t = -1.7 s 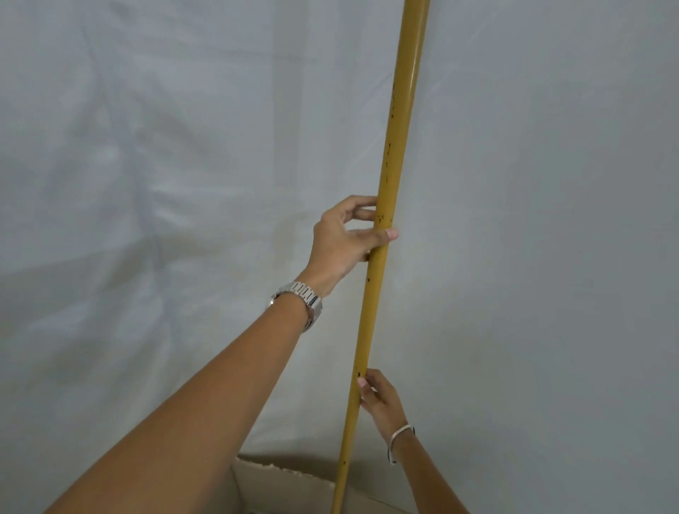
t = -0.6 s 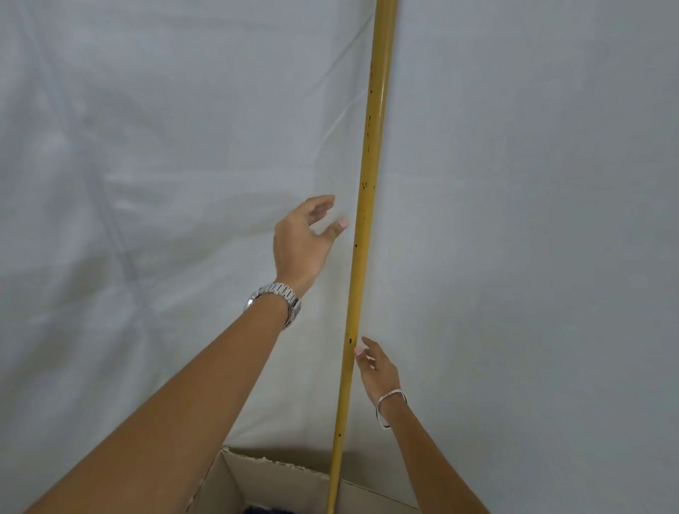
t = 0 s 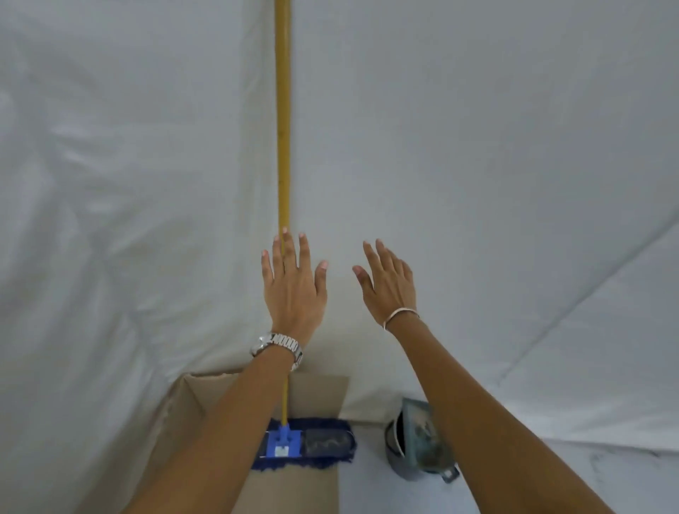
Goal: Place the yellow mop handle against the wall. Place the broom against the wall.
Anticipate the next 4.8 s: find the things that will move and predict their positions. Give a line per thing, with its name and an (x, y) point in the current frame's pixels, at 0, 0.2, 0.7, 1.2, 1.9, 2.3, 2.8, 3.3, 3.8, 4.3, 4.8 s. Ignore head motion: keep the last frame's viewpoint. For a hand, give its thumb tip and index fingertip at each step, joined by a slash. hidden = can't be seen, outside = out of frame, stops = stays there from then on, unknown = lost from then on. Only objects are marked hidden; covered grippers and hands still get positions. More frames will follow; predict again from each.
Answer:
left hand: (321, 262)/(298, 234) (383, 295)/(359, 262) (598, 458)/(555, 416) outside outside outside outside (505, 479)/(489, 473) outside unknown
right hand: (358, 268)/(368, 243) (432, 310)/(440, 282) outside/(677, 457) outside outside outside outside outside outside outside outside/(297, 489)

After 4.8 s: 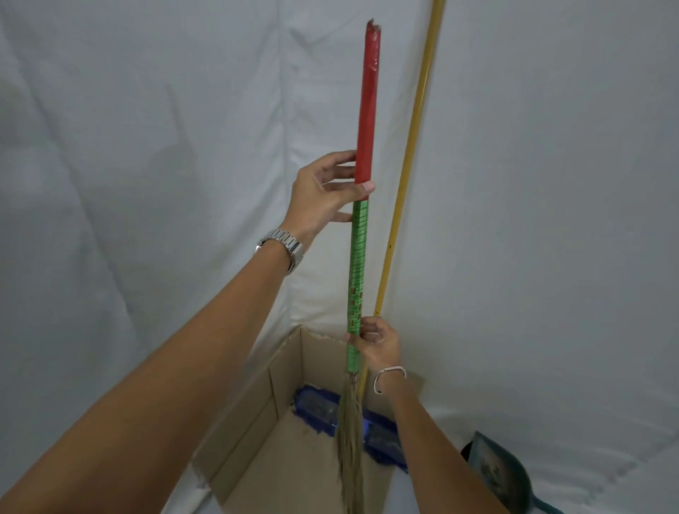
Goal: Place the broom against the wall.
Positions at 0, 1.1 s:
grass broom with red and green handle: (353, 358) (293, 292)
left hand: (373, 186)/(361, 155) (296, 230)/(298, 217)
right hand: (345, 338)/(356, 327) (293, 297)/(298, 291)

